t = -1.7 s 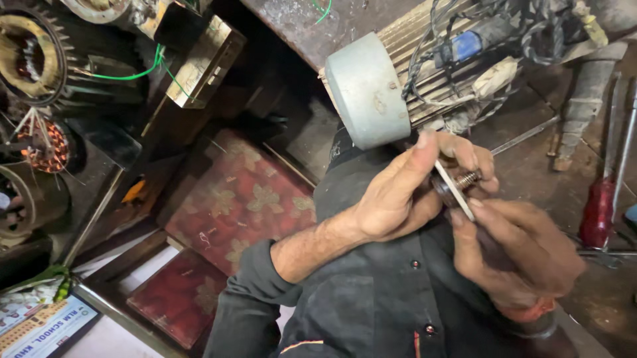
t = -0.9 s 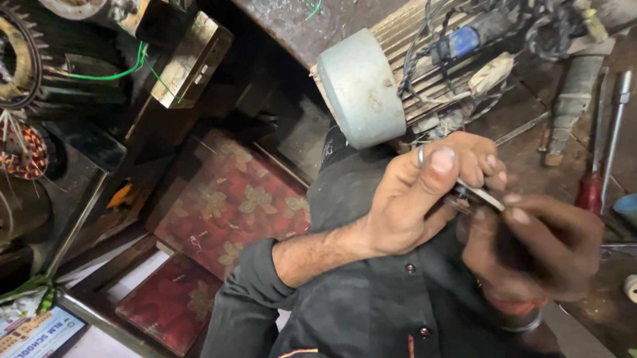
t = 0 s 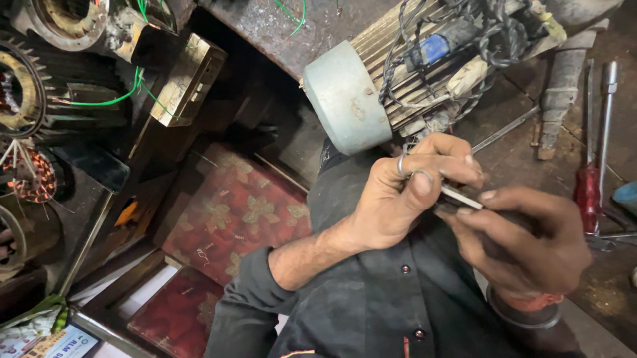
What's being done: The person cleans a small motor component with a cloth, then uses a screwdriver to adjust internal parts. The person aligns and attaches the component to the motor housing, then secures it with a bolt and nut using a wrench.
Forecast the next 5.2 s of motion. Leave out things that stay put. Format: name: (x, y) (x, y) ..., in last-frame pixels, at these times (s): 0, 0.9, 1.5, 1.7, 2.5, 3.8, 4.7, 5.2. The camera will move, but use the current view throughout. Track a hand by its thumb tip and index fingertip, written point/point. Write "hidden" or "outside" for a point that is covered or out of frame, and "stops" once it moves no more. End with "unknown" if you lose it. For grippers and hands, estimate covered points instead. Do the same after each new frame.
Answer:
small metal valve plate with spring and black gasket: (454, 195) (435, 186) (423, 203) (428, 200) (421, 196) (411, 187) (457, 200) (444, 181)
maroon cloth rag: (503, 234) (548, 208) (522, 219) (518, 254) (520, 202) (434, 245) (463, 253) hidden
left hand: (427, 182)/(468, 190) (402, 130)/(450, 146) (414, 175)/(438, 200) (426, 182)/(445, 188) (404, 144)/(433, 169) (410, 140)/(423, 163) (477, 206)/(490, 175) (434, 176)/(457, 164)
right hand: (453, 217)/(471, 208) (578, 204)/(634, 184) (518, 223)/(547, 222) (505, 243)/(545, 234) (518, 221)/(559, 201) (444, 209)/(450, 186) (455, 232)/(455, 219) (450, 212)/(456, 198)

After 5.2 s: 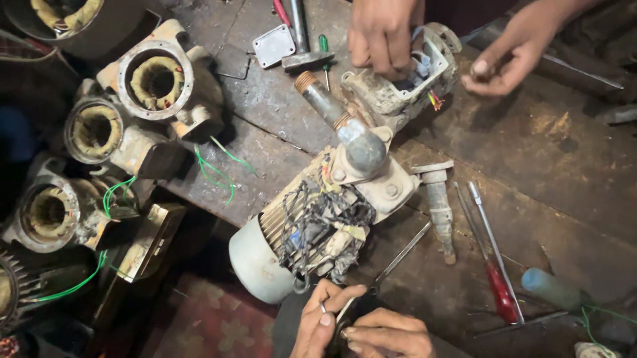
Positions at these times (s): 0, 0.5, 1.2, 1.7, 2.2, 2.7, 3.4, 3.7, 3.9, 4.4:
small metal valve plate with spring and black gasket: (343, 316) (354, 309) (347, 317) (358, 308) (351, 306) (350, 309) (355, 293) (356, 295) (359, 302) (368, 345)
left hand: (327, 320)/(356, 293) (361, 322)/(356, 288) (374, 331)/(371, 303) (353, 308)/(360, 283) (341, 308)/(349, 277) (335, 309)/(354, 289) (345, 302)/(350, 277) (358, 309)/(352, 280) (365, 322)/(350, 285) outside/(385, 341)
right hand: (355, 343)/(352, 332) (366, 321)/(367, 312) (368, 332)/(362, 303) (369, 324)/(369, 290) (366, 322)/(353, 294) (365, 322)/(360, 305) (366, 311)/(374, 304) (358, 317)/(371, 310) (359, 318)/(382, 301) (374, 348)/(383, 329)

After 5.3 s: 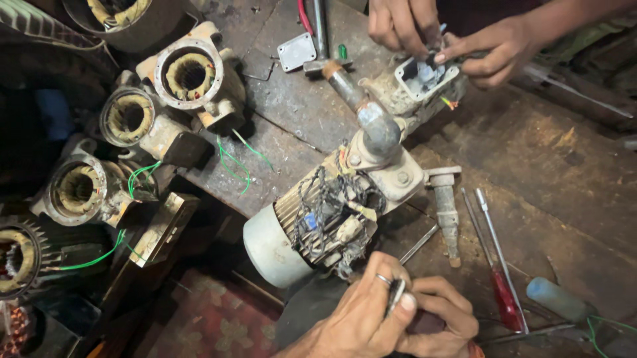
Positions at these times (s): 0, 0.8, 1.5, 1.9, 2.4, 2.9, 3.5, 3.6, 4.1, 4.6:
small metal valve plate with spring and black gasket: (396, 296) (424, 230) (425, 258) (408, 265) (400, 269) (390, 285) (386, 283) (387, 282) (387, 290) (385, 272)
maroon cloth rag: (426, 320) (441, 248) (437, 278) (459, 258) (412, 282) (489, 287) (396, 313) (397, 312) (393, 305) (438, 287)
left hand: (408, 298)/(402, 284) (423, 221)/(428, 226) (417, 240)/(429, 249) (399, 226)/(424, 256) (386, 248)/(412, 260) (377, 251)/(402, 273) (381, 266)/(393, 273) (380, 271)/(392, 273) (387, 277)/(398, 278) (386, 260)/(392, 270)
right hand: (393, 325)/(411, 296) (429, 268)/(433, 253) (439, 267)/(448, 260) (491, 263)/(490, 247) (404, 299)/(410, 283) (493, 322)/(509, 315) (382, 312)/(395, 291) (381, 313)/(393, 290) (383, 302)/(390, 296) (464, 273)/(473, 265)

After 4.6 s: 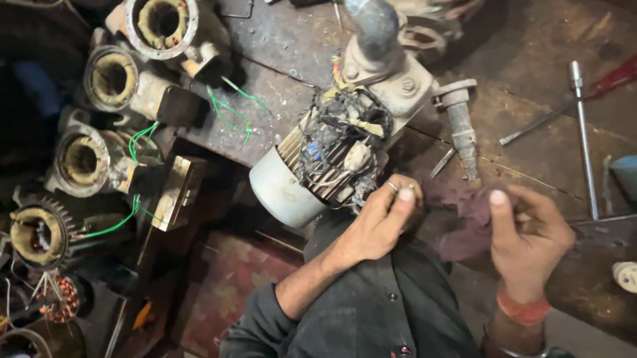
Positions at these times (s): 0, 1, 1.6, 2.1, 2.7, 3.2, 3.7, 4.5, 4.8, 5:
small metal valve plate with spring and black gasket: (410, 204) (388, 225) (376, 239) (307, 235) (280, 247) (306, 282) (298, 307) (316, 270) (326, 274) (327, 280)
maroon cloth rag: (468, 214) (471, 209) (455, 197) stops
green-handled screwdriver: hidden hidden hidden hidden hidden hidden hidden (345, 299) (330, 294) (328, 302)
left hand: (410, 190)/(417, 202) (375, 201)/(393, 208) (375, 237)/(387, 229) (296, 235)/(313, 207) (292, 263)/(275, 235) (326, 277)/(315, 282) (303, 345)/(279, 304) (300, 269)/(312, 249) (313, 279)/(317, 258) (313, 285)/(316, 259)
right hand: (495, 195)/(505, 186) (506, 212)/(520, 205) (499, 159)/(513, 155) (327, 8)/(328, 15) (353, 37)/(365, 40) (412, 70)/(410, 72) (440, 232)/(435, 216) (378, 317)/(379, 297) (362, 307)/(362, 290) (359, 316)/(356, 292)

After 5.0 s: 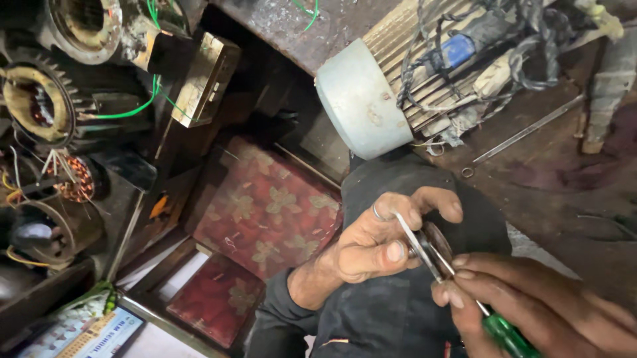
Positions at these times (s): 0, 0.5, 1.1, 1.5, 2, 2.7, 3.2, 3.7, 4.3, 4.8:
small metal valve plate with spring and black gasket: (422, 248) (393, 236) (403, 229) (420, 273) (440, 279) (421, 228) (486, 202) (445, 209) (429, 228) (443, 244)
green-handled screwdriver: (491, 316) (510, 303) (515, 287) (532, 319) (545, 330) (570, 267) (525, 280) (571, 305) (515, 306) (520, 312)
left hand: (397, 248)/(410, 219) (369, 240)/(384, 212) (370, 227)/(400, 202) (403, 274)/(427, 270) (401, 292)/(468, 334) (402, 255)/(470, 268) (467, 214)/(498, 144) (420, 222)/(444, 178) (412, 241)/(423, 208) (426, 259)/(442, 230)
right hand: (454, 296)/(458, 270) (467, 277)/(466, 252) (468, 264)/(488, 251) (484, 302)/(493, 284) (479, 312)/(480, 297) (505, 260)/(503, 248) (475, 249)/(513, 245) (536, 272)/(521, 252) (476, 281)/(488, 269) (473, 280)/(492, 265)

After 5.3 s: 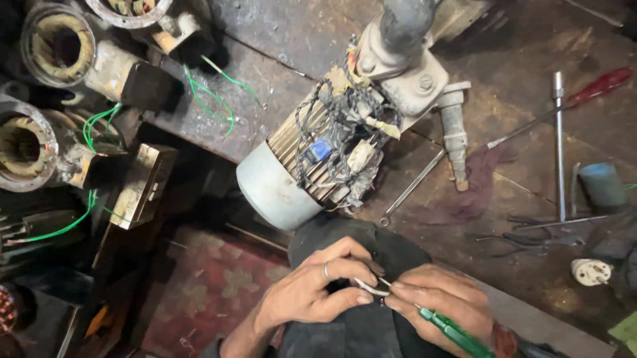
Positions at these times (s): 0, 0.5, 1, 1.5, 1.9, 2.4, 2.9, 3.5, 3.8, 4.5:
small metal valve plate with spring and black gasket: (371, 284) (379, 276) (380, 258) (374, 258) (376, 265) (358, 269) (370, 268) (372, 279) (378, 288) (377, 292)
green-handled screwdriver: (433, 316) (460, 315) (419, 320) (426, 324) (436, 333) (447, 321) (441, 325) (447, 333) (451, 343) (452, 347)
left hand: (370, 299)/(375, 281) (383, 313)/(407, 285) (357, 252)/(378, 218) (358, 268)/(370, 225) (361, 271)/(370, 229) (342, 272)/(351, 235) (354, 274)/(354, 235) (356, 283)/(358, 247) (362, 295)/(364, 256) (361, 299)/(361, 260)
right hand: (387, 303)/(397, 286) (413, 307)/(424, 290) (407, 311)/(401, 282) (399, 299)/(396, 284) (413, 312)/(411, 294) (429, 315)/(433, 290) (419, 313)/(423, 297) (422, 322)/(426, 311) (429, 335)/(432, 325) (432, 343)/(431, 330)

